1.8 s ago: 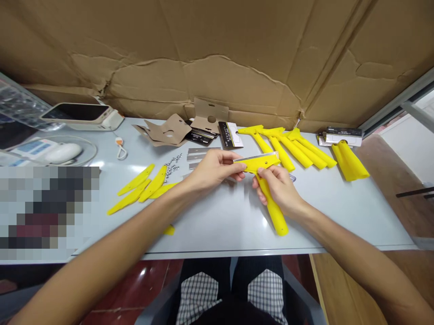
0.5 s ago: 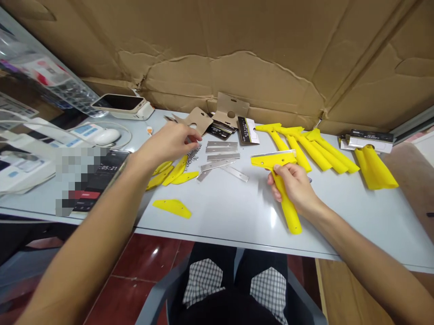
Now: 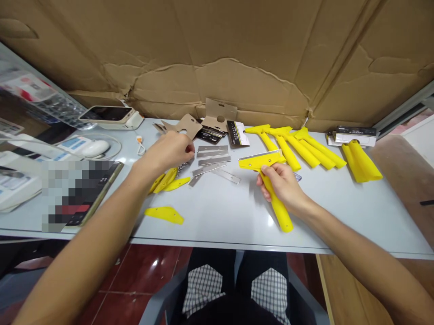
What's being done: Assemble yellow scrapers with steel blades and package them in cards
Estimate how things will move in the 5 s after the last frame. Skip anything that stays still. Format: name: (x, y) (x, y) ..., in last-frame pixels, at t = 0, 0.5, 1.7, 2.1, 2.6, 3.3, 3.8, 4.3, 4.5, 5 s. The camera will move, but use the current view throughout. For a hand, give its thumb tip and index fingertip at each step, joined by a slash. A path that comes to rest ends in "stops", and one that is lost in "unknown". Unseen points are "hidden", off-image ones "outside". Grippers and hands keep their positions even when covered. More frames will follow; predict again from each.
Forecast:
left hand: (192, 155)/(192, 158) (193, 156)/(193, 159) (240, 160)/(250, 167) (248, 162)/(249, 168) (254, 165)/(250, 162) (256, 162)/(249, 154) (251, 170)/(249, 163) (250, 172)/(249, 165) (255, 168)/(250, 158) (253, 163)/(255, 163)
right hand: (259, 166)/(260, 183) (259, 166)/(260, 183) (259, 165)/(261, 182) (259, 166)/(260, 183) (259, 167)/(260, 183) (261, 162)/(262, 180) (256, 170)/(259, 186) (255, 170)/(257, 187) (257, 167)/(261, 182) (266, 160)/(264, 177)

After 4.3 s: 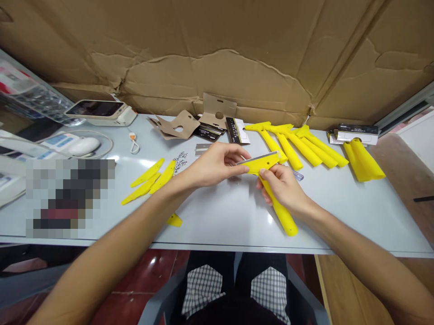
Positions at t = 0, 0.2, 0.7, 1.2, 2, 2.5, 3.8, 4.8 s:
yellow scraper with steel blade: (269, 189) (271, 185) (276, 182) (277, 181) (277, 183) (276, 182) (280, 178) (270, 176)
left hand: (252, 171)/(251, 164) (257, 167)/(251, 157) (255, 162)/(257, 162) (194, 153)/(200, 151) (182, 162)/(185, 163) unknown
right hand: (257, 170)/(259, 187) (259, 166)/(263, 182) (269, 159)/(266, 176) (267, 159)/(268, 174) (266, 160)/(266, 171) (267, 160)/(266, 174) (270, 157)/(270, 169) (270, 153)/(269, 148)

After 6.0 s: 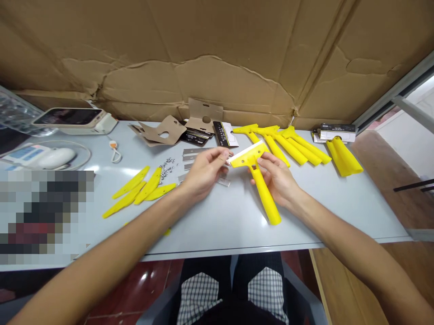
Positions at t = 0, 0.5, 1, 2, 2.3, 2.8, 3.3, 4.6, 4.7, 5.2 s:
yellow scraper with steel blade: (258, 178) (251, 193) stops
small steel screw: (228, 153) (243, 167) hidden hidden hidden hidden hidden (243, 168) (243, 168) hidden
left hand: (234, 151)/(233, 155) (242, 167)/(243, 169) (243, 167)/(240, 162) (249, 173)/(242, 163) (248, 173)/(240, 164) (248, 171)/(239, 165) (249, 169)/(246, 168) (238, 169)/(242, 170) (239, 168)/(242, 170) (242, 169)/(240, 164)
right hand: (254, 160)/(258, 156) (237, 176)/(241, 173) (238, 178)/(241, 175) (239, 178)/(242, 177) (240, 179)/(241, 177) (236, 181)/(240, 177) (237, 177)/(244, 174) (239, 179)/(242, 175) stops

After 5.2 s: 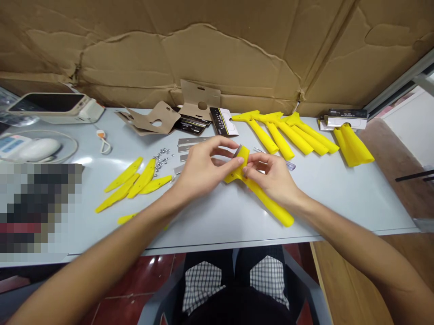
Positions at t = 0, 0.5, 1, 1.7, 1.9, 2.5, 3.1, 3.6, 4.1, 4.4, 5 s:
yellow scraper with steel blade: (256, 186) (254, 187) (254, 186) (253, 186) (253, 186) (253, 186) (254, 186) (254, 185) (254, 182) (259, 173) (242, 176)
small steel screw: hidden hidden hidden hidden hidden hidden hidden hidden (249, 153) (264, 140) (258, 147)
left hand: (243, 160)/(240, 153) (251, 162)/(247, 160) (249, 162)/(247, 161) (248, 162)/(248, 157) (248, 161)/(247, 159) (249, 163)/(247, 158) (250, 160)/(249, 154) (250, 161)/(246, 155) (249, 157)/(236, 151) (250, 156)/(250, 154) (244, 151)/(246, 155)
right hand: (240, 172)/(242, 168) (235, 172)/(240, 167) (236, 173)/(245, 164) (236, 172)/(244, 163) (238, 170)/(246, 164) (237, 170)/(244, 165) (239, 169)/(245, 162) (240, 170)/(246, 163) (244, 163)/(249, 157) (257, 147)/(261, 147) (251, 153)/(253, 150)

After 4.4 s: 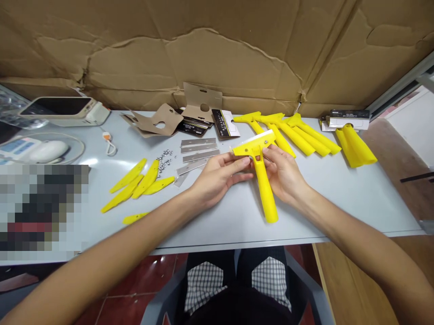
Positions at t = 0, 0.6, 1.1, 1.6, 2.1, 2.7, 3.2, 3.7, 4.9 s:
yellow scraper with steel blade: (261, 173) (244, 177) (242, 181) (238, 180) (240, 185) (236, 179) (236, 181) (236, 181) (237, 186)
small steel screw: (266, 141) (260, 148) (256, 149) (252, 150) (257, 155) (251, 149) (251, 151) (252, 150) (255, 156)
left hand: (252, 157)/(252, 155) (246, 152)/(247, 156) (247, 152)/(249, 155) (246, 153)/(245, 154) (249, 156)/(247, 156) (246, 152)/(243, 154) (248, 153)/(245, 153) (249, 153)/(245, 153) (253, 158)/(248, 157)
right hand: (258, 148)/(263, 148) (252, 154)/(255, 151) (249, 156)/(251, 153) (252, 156)/(253, 152) (253, 155)/(261, 149) (256, 153)/(256, 146) (255, 149)/(254, 150) (254, 149)/(253, 148) (253, 153)/(262, 145)

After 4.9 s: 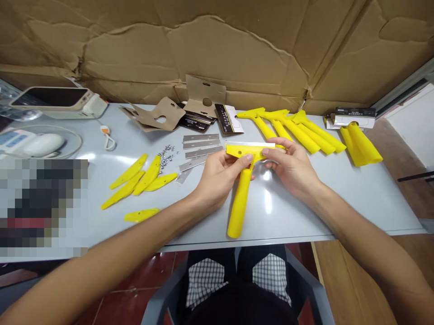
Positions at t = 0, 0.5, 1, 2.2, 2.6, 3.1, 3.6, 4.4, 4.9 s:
yellow scraper with steel blade: (243, 183) (238, 184) (236, 187) (236, 187) (229, 180) (224, 173) (224, 175) (225, 180) (225, 182)
small screwdriver with translucent handle and red collar: hidden hidden hidden hidden (284, 158) (282, 154) (274, 154) (276, 151) (263, 143)
small steel screw: (262, 153) hidden hidden (256, 158) (247, 148) (241, 142) (243, 147) (246, 153) (246, 154)
left hand: (261, 156)/(255, 155) (257, 156)/(255, 155) (256, 157)/(257, 159) (253, 156)/(254, 157) (242, 148)/(243, 150) (239, 143)/(238, 146) (241, 143)/(238, 150) (242, 149)/(242, 158) (243, 151)/(242, 159)

